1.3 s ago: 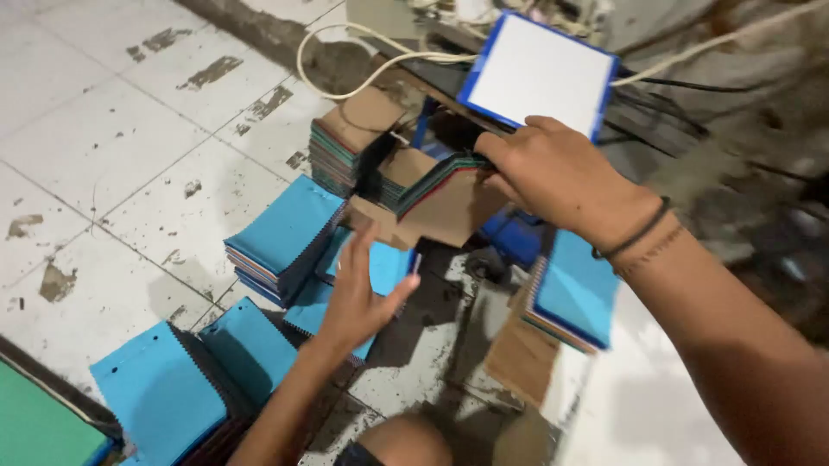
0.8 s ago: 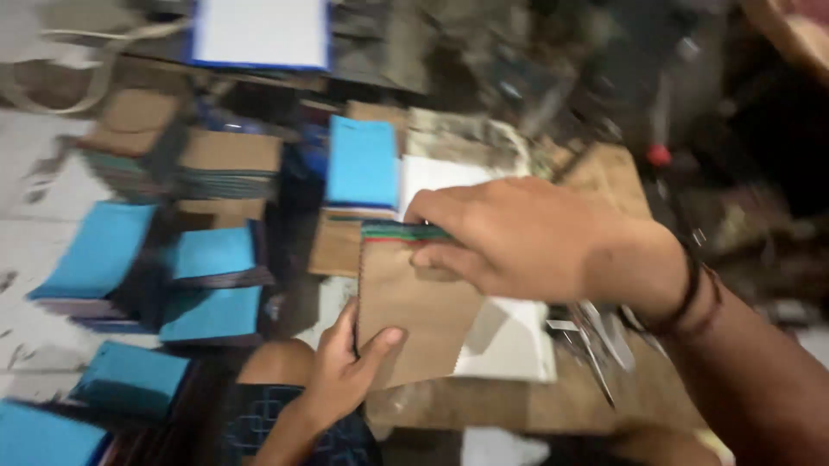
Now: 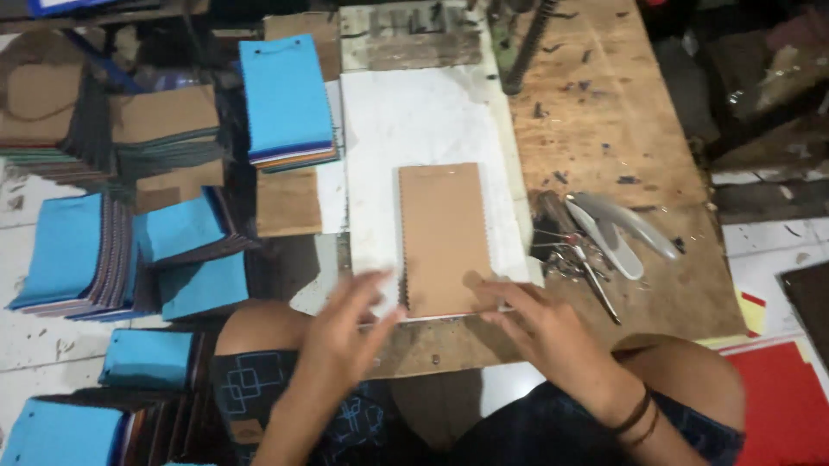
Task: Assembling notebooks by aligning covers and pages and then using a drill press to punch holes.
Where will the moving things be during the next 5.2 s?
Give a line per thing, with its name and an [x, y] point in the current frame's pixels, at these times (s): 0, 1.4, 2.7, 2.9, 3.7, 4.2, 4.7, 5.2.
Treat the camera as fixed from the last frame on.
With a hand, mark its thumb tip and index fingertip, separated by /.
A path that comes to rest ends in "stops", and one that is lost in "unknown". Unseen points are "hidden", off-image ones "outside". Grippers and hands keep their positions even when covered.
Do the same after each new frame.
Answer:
tan-topped fabric swatch bundle: [443, 239] [439, 224] [441, 225] [440, 225] [367, 221] stops
blue-topped fabric swatch bundle: [181, 228] [181, 228] [181, 228] [181, 228] [181, 228] [190, 235] [200, 232] [198, 222]
left hand: [398, 315]/[394, 274] [441, 352]/[425, 308] [420, 311]/[426, 288] [423, 308]/[429, 290] [163, 273]/[148, 265] [157, 255]/[170, 264] [154, 252]/[141, 257] [179, 224]/[177, 229]
right hand: [493, 321]/[474, 282] [454, 298]/[450, 279] [485, 301]/[482, 285] [487, 297]/[484, 282] [176, 262]/[172, 255] [144, 241]/[139, 244] [162, 236]/[149, 241] [162, 213]/[159, 209]

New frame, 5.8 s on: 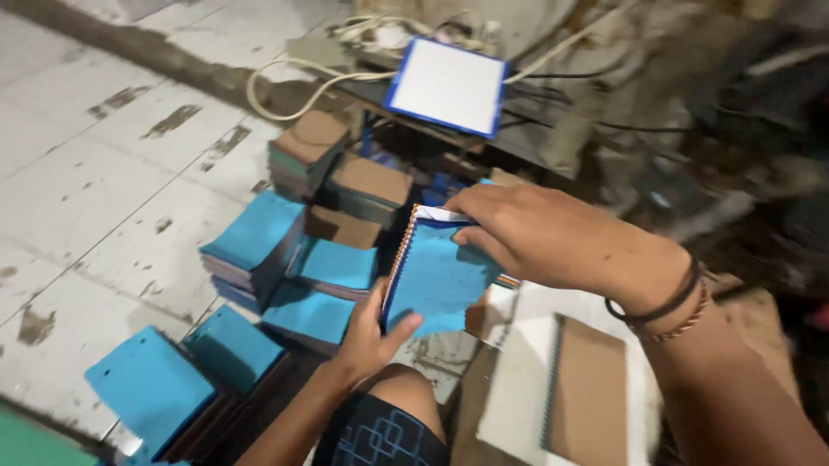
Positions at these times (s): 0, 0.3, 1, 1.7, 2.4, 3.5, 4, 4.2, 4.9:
blue-topped fabric swatch bundle: [438, 274] [587, 368] [608, 404] [602, 388] [603, 389] [605, 389] [620, 390] stops
left hand: [417, 316]/[410, 284] [550, 416]/[541, 371] [610, 428]/[569, 433] [580, 420]/[551, 433] [578, 422]/[550, 438] [563, 462]/[571, 440] [600, 430]/[585, 391] outside/[632, 459] outside
right hand: [461, 240]/[457, 230] [636, 305]/[609, 286] [618, 335]/[610, 318] [625, 341]/[624, 321] [631, 355]/[650, 329] outside [684, 462]/[671, 430] [688, 421]/[681, 367] [697, 322]/[697, 301]

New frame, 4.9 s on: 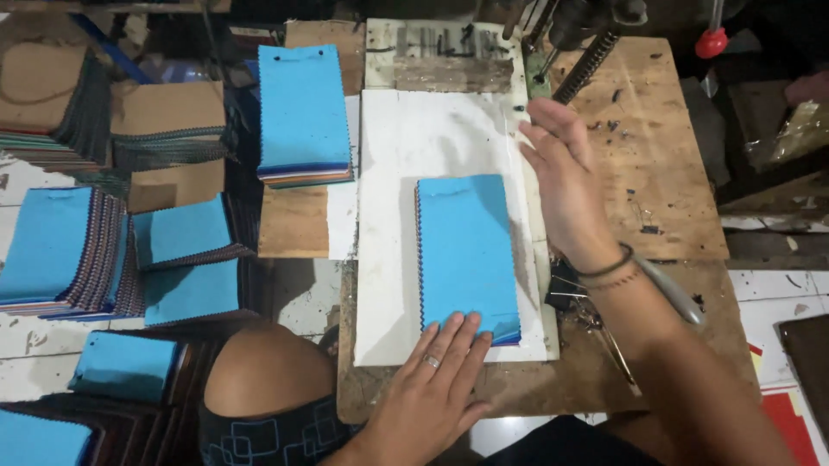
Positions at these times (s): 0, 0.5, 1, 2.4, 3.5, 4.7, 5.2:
blue-topped fabric swatch bundle: [466, 259] [466, 259] [466, 259] [475, 252] [474, 250] [477, 249] [477, 244]
left hand: [496, 411]/[489, 334] [495, 409]/[492, 338] [489, 392]/[493, 339] [442, 348]/[441, 322] [450, 370]/[452, 342] [428, 360]/[425, 335] [427, 330]/[446, 330]
right hand: [540, 133]/[537, 105] [465, 291]/[422, 279] [572, 261]/[557, 247] [517, 347]/[524, 326] [492, 336]/[485, 312] [473, 341]/[472, 316] [482, 320]/[483, 294]

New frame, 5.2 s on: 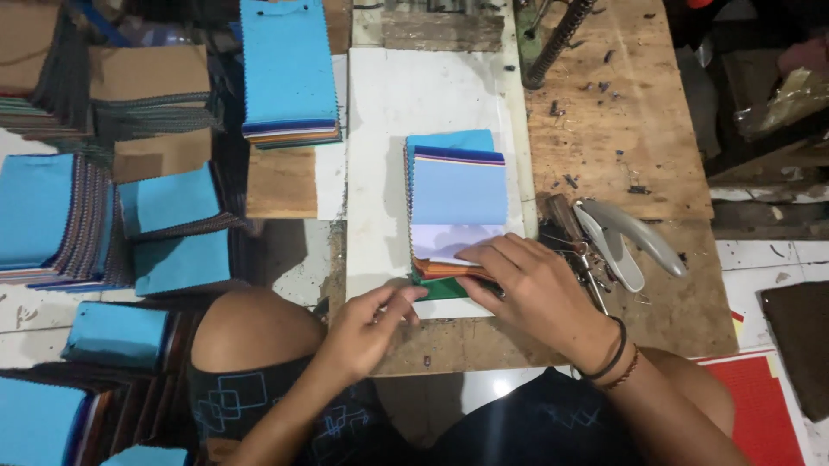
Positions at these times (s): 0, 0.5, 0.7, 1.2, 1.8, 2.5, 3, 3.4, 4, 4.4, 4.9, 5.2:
black binder clip: [549, 246] [552, 245] [540, 263] [452, 336] [437, 342] [421, 328] [418, 322] [467, 298] [460, 291] [458, 290] [464, 314] [465, 321]
left hand: [408, 292]/[428, 294] [424, 288]/[433, 312] [429, 314]/[415, 287] [439, 354]/[419, 299] [421, 295]/[415, 318] [428, 287]/[403, 315] [427, 289]/[406, 309] [433, 294]/[410, 319] [432, 290]/[405, 284] [463, 184]/[432, 151] [477, 317]/[458, 279] [449, 285]/[405, 232]
right hand: [461, 280]/[461, 254] [569, 243]/[601, 246] [564, 273]/[576, 290] [476, 347]/[477, 344] [459, 357]/[447, 378] [442, 347]/[430, 365] [441, 343]/[426, 365] [481, 323]/[457, 340] [475, 316]/[442, 335] [574, 286]/[572, 284] [503, 256]/[494, 235] [490, 268]/[506, 223]

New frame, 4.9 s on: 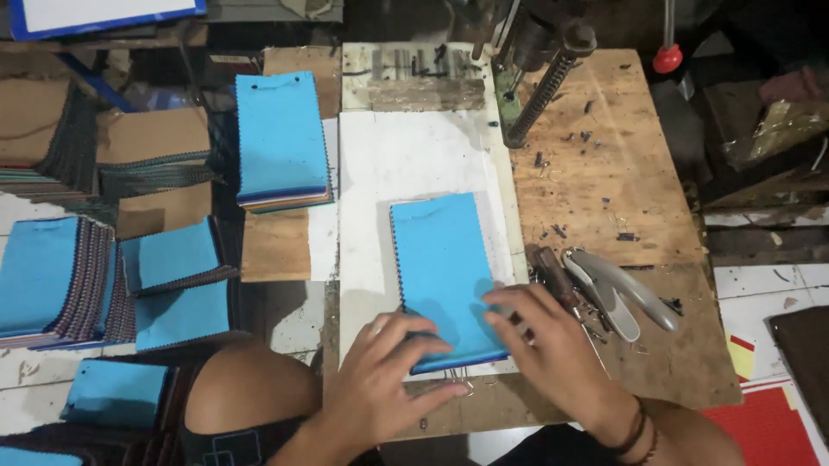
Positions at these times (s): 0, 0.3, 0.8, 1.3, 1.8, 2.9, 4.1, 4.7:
grey plier-style staple remover: [618, 291] [618, 291] [618, 291] [591, 285] [458, 245] [447, 267] [440, 262] [423, 260]
left hand: [467, 391]/[447, 351] [437, 360]/[395, 299] [436, 348]/[390, 295] [449, 357]/[405, 302] [464, 397]/[453, 330] [370, 225]/[365, 222] [399, 247]/[404, 243] [399, 244]/[403, 250]
right hand: [491, 322]/[483, 299] [479, 335]/[496, 283] [553, 303]/[556, 265] [601, 287]/[588, 250] [449, 257]/[441, 217] [431, 286]/[407, 245] [432, 273]/[404, 241] [412, 273]/[400, 240]

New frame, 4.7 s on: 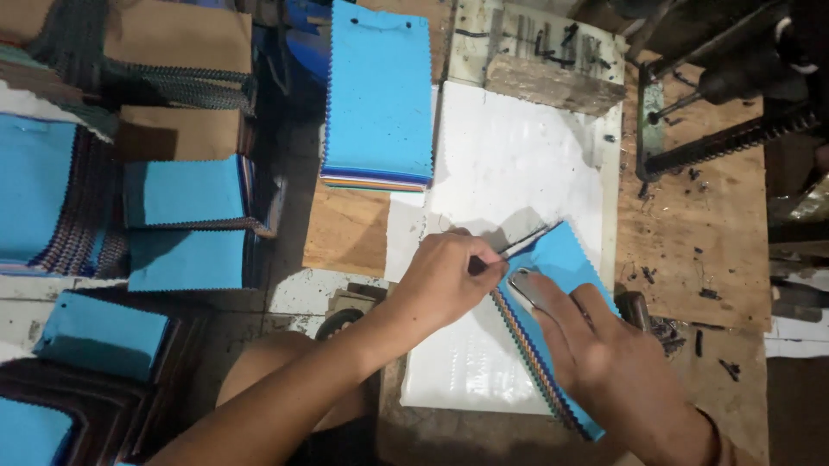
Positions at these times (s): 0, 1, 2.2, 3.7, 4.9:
blue-topped fabric swatch bundle: [557, 324] [588, 335] [590, 343] [595, 337] [577, 321]
black binder clip: hidden hidden hidden [542, 419] [477, 371]
grey plier-style staple remover: [541, 298] [567, 307] outside stops
left hand: [502, 265]/[503, 271] [501, 265]/[491, 279] [612, 427]/[522, 342] [524, 412]/[496, 395] [541, 357]/[465, 336]
right hand: [538, 318]/[529, 275] [556, 326]/[546, 281] [622, 350]/[612, 312] [648, 311]/[627, 275] [633, 259]/[617, 245]

